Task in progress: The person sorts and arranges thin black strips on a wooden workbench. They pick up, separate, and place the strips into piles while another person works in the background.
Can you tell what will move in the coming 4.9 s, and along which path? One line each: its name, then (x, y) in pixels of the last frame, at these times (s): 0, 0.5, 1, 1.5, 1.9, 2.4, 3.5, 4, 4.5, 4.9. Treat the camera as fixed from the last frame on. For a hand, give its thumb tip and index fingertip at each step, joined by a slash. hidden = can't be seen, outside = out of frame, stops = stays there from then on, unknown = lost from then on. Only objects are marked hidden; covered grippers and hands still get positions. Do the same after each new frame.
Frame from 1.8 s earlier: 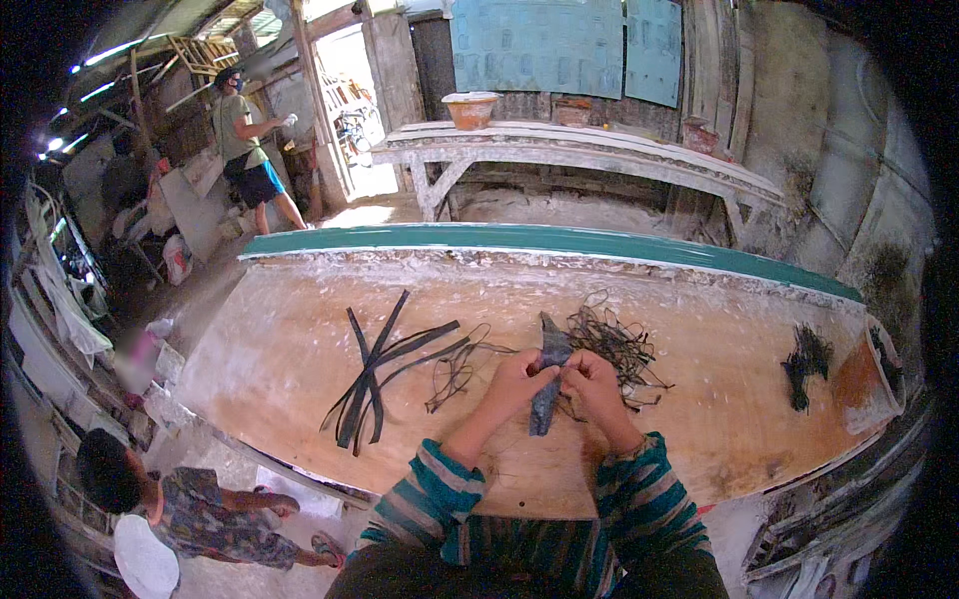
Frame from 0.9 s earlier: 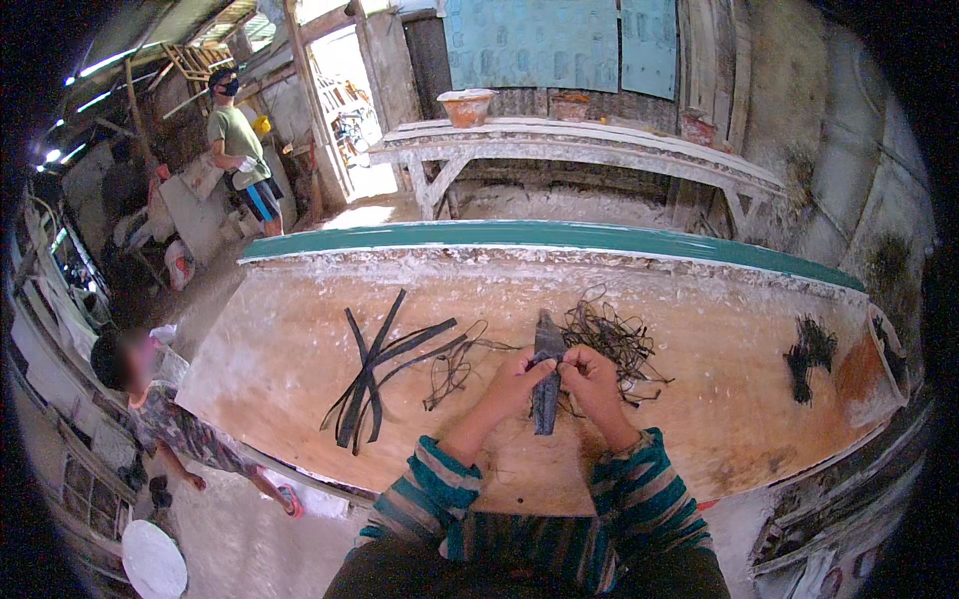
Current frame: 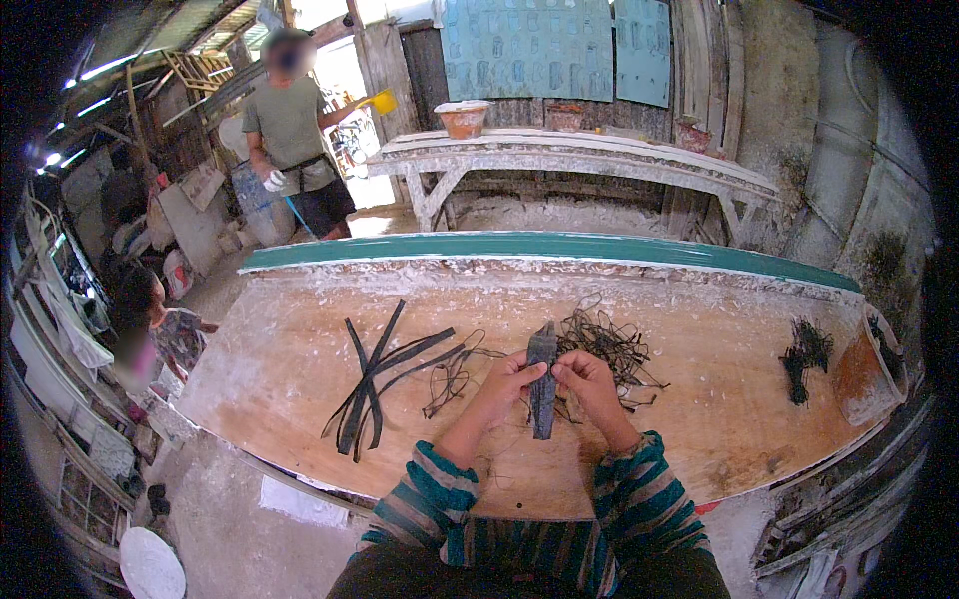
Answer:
wide black plastic strip: (541, 374) (547, 376) (548, 366) (545, 370) (550, 369) (550, 374) (497, 335) (543, 363) stops
left hand: (543, 365)/(552, 361) (553, 380)/(558, 376) (548, 373)/(549, 372) (550, 374)/(547, 378) (551, 380)/(556, 371) (548, 376)/(557, 369) (501, 329)/(502, 330) (552, 369)/(548, 358) (551, 376)/(548, 364) (546, 374)/(543, 374)

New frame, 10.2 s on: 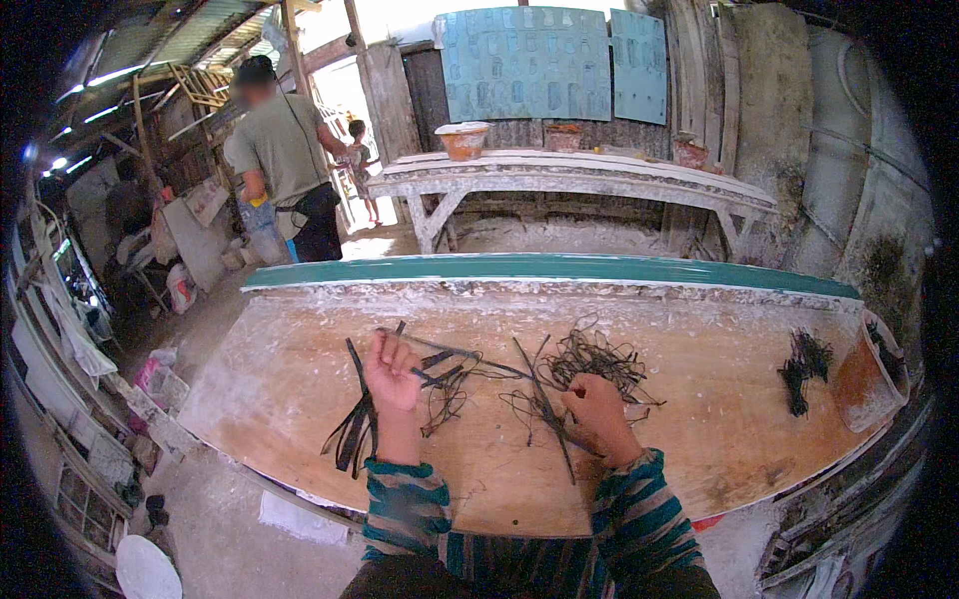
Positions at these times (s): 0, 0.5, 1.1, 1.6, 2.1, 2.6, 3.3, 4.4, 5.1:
wide black plastic strip: (420, 341) (408, 317) (538, 372) (536, 376) (543, 365) (550, 363) (562, 356) (529, 353) (524, 350)
left hand: (374, 336)/(381, 340) (401, 338)/(412, 340) (498, 375)/(499, 384) (492, 375)/(496, 384) (494, 384)/(497, 375) (500, 384)/(498, 382) (495, 376)/(491, 373) (539, 386)/(540, 387) (539, 387)/(542, 389)
right hand: (565, 395)/(574, 396) (558, 402)/(565, 397) (630, 345)/(582, 353) (611, 357)/(590, 362) (628, 351)/(619, 335) (640, 346)/(633, 331) (660, 339)/(652, 325) (553, 390)/(548, 388) (549, 394)/(550, 392)

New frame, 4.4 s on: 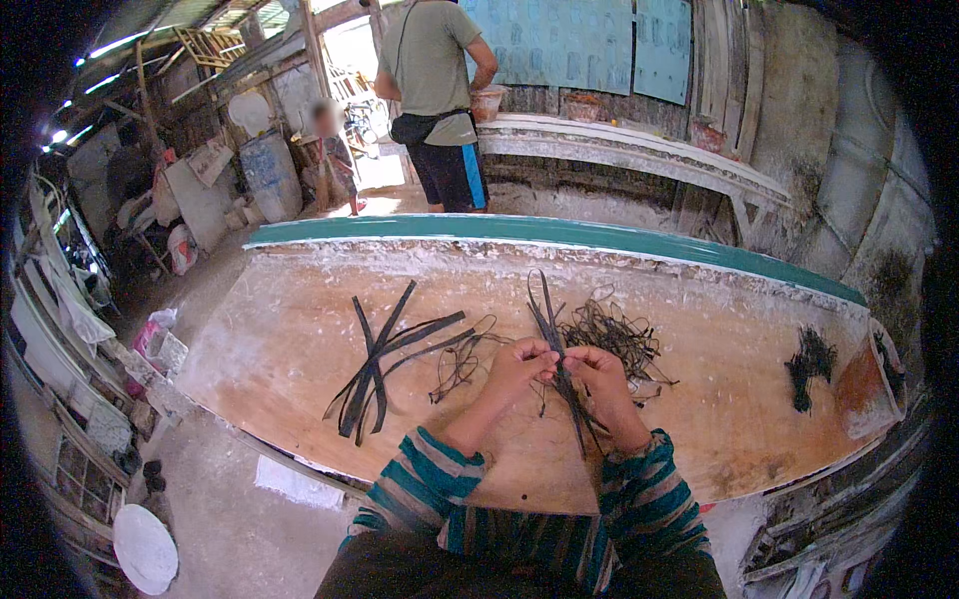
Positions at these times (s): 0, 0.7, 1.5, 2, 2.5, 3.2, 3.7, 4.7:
wide black plastic strip: (545, 320) (541, 317) (536, 317) (522, 343) (520, 328) (548, 335) (541, 338) (559, 336)

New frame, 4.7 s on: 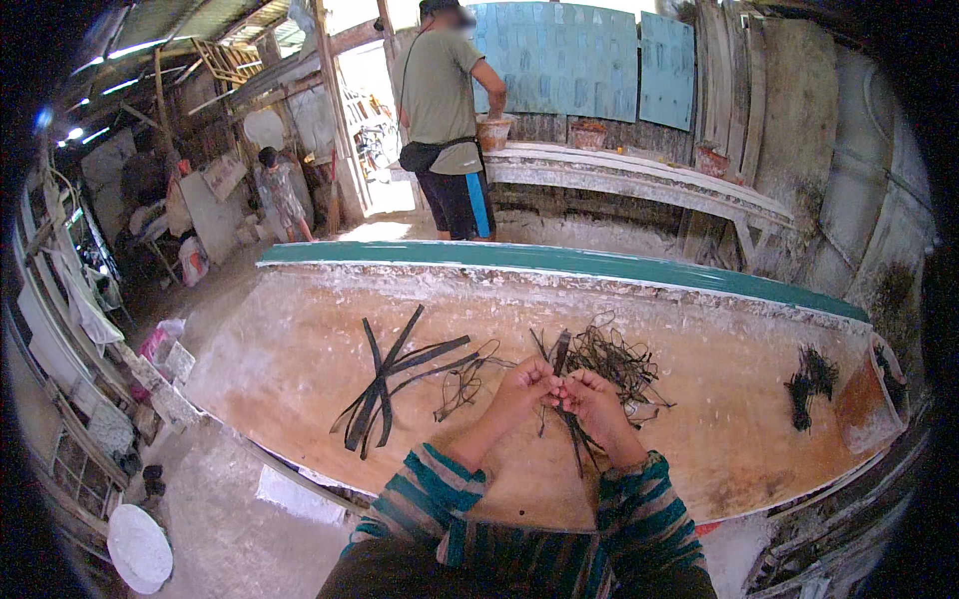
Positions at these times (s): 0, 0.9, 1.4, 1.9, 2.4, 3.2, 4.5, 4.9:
wide black plastic strip: (560, 359) (588, 354) (562, 383) stops

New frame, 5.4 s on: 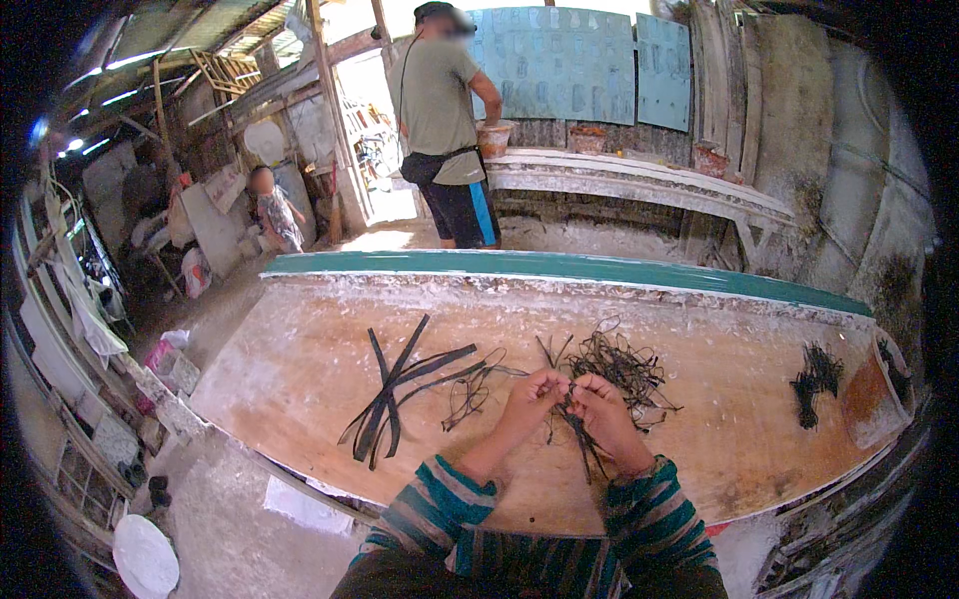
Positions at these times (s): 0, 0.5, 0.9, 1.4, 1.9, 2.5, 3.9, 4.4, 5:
wide black plastic strip: (569, 389) (570, 386) (573, 387) (568, 388) (571, 391) (567, 395) (573, 415) (565, 410) (571, 424)
left hand: (565, 389)/(567, 384) (567, 389)/(566, 379) (567, 392)/(570, 384) (566, 392)/(566, 387) (569, 396)/(562, 394) (567, 394)/(567, 396) (555, 408)/(563, 409) (566, 395)/(566, 401) (560, 407)/(566, 409)
right hand: (577, 388)/(573, 390) (574, 388)/(572, 387) (576, 391)/(580, 378) (573, 390)/(568, 386) (575, 394)/(573, 396) (574, 391)/(567, 399) (580, 412)/(571, 417) (576, 391)/(565, 391) (571, 395)/(559, 416)

